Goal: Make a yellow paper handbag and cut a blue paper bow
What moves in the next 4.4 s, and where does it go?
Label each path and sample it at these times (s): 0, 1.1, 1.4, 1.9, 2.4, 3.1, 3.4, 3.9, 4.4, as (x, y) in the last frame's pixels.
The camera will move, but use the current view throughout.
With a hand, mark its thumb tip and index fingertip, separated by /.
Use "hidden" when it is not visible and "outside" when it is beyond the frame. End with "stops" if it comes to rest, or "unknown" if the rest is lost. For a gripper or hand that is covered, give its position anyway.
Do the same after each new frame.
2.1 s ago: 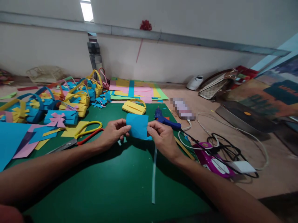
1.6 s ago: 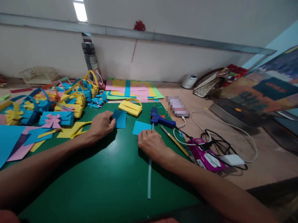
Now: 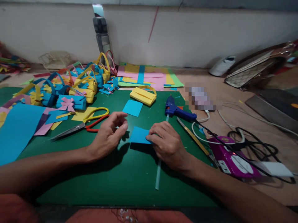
left hand: (129, 126)/(129, 121) (129, 145)/(132, 144) (132, 145)/(130, 147) (131, 140)/(136, 127) (136, 151)/(139, 139) (139, 166)/(143, 148) (140, 165)/(143, 149) (139, 164)/(142, 149) (138, 163)/(141, 149)
right hand: (151, 136)/(147, 141) (150, 136)/(148, 134) (144, 141)/(144, 145) (145, 136)/(146, 142) (147, 135)/(145, 136) stops

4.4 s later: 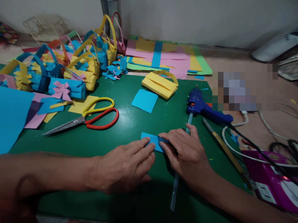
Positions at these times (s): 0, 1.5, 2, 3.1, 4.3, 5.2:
blue paper square: (153, 141) (161, 146) (162, 144) (153, 143) (168, 144) (165, 162)
left hand: (148, 173)/(153, 156) (162, 183)/(162, 148) (164, 188)/(161, 147) (139, 171)/(142, 147) (170, 138)/(161, 144) (172, 159)/(154, 162)
right hand: (163, 139)/(158, 138) (174, 165)/(165, 161) (159, 168)/(161, 148) (159, 170)/(164, 152) (191, 144)/(177, 147) (174, 148)/(176, 163)

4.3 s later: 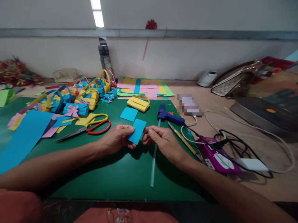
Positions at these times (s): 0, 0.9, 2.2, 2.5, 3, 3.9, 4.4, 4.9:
blue paper square: (137, 131) (138, 144) (140, 144) (141, 144) (140, 145) (140, 142) (139, 144) (139, 145)
left hand: (137, 127)/(136, 134) (141, 140)/(132, 147) (143, 146)/(142, 153) (142, 145)/(141, 152) (142, 146)/(140, 153) (137, 142)/(137, 148) (138, 145)/(137, 151) (137, 145)/(136, 151)
right hand: (147, 128)/(143, 133) (142, 134)/(145, 144) (142, 142)/(145, 146) (143, 141)/(146, 145) (142, 141)/(145, 145) (140, 142)/(142, 135) (141, 144)/(144, 148) (141, 143)/(144, 147)

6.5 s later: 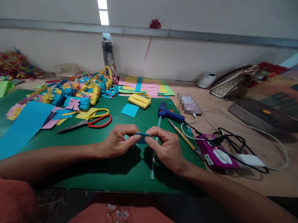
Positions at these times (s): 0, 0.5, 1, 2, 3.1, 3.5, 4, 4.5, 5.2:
blue paper square: (142, 138) (142, 140) (142, 138) (141, 139) (144, 142) (153, 131) (143, 141) (143, 146) (142, 158)
left hand: (141, 136)/(138, 142) (141, 138)/(139, 144) (142, 138)/(135, 146) (139, 137)/(135, 143) (142, 140)/(141, 145) (137, 129)/(137, 131) (138, 138)/(140, 143) (138, 146)/(140, 149) (140, 157)/(134, 162)
right hand: (146, 136)/(147, 140) (145, 138)/(149, 144) (143, 135)/(147, 145) (143, 136)/(143, 140) (146, 140)/(147, 147) (157, 128)/(157, 137) (149, 138)/(148, 144) (149, 145)/(147, 150) (150, 157)/(145, 160)

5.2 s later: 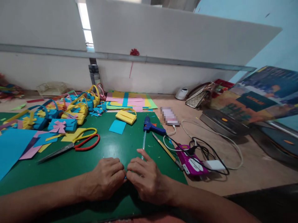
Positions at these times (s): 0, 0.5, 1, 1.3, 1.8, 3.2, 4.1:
blue paper square: (126, 178) (119, 152) (124, 150) (123, 149) (123, 154) (112, 134) (110, 133)
scissors with red and yellow handles: (73, 145) (73, 145) (73, 145) (73, 145) (73, 145) (138, 133) (127, 148)
left hand: (124, 177)/(119, 182) (116, 150)/(115, 160) (124, 151)/(119, 159) (124, 151)/(117, 159) (124, 158)/(122, 160) (114, 131)/(115, 136) (112, 130)/(107, 136)
right hand: (133, 176)/(128, 180) (137, 153)/(136, 158) (128, 151)/(130, 160) (128, 152)/(129, 160) (127, 150)/(128, 158) (138, 145)/(136, 132) (126, 160)/(127, 159)

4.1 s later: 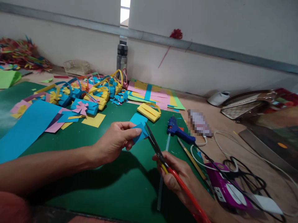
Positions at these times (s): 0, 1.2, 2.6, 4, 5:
blue paper square: (141, 133) (141, 134) (141, 135) (141, 139) (143, 142)
left hand: (144, 129)/(136, 134) (143, 131)/(135, 138) (144, 132)/(136, 139) (144, 135)/(136, 142) (147, 139)/(138, 145)
right hand: (161, 174)/(154, 166) (156, 171)/(152, 166) (156, 171)/(154, 169) (156, 183)/(157, 173) (154, 173)/(153, 169)

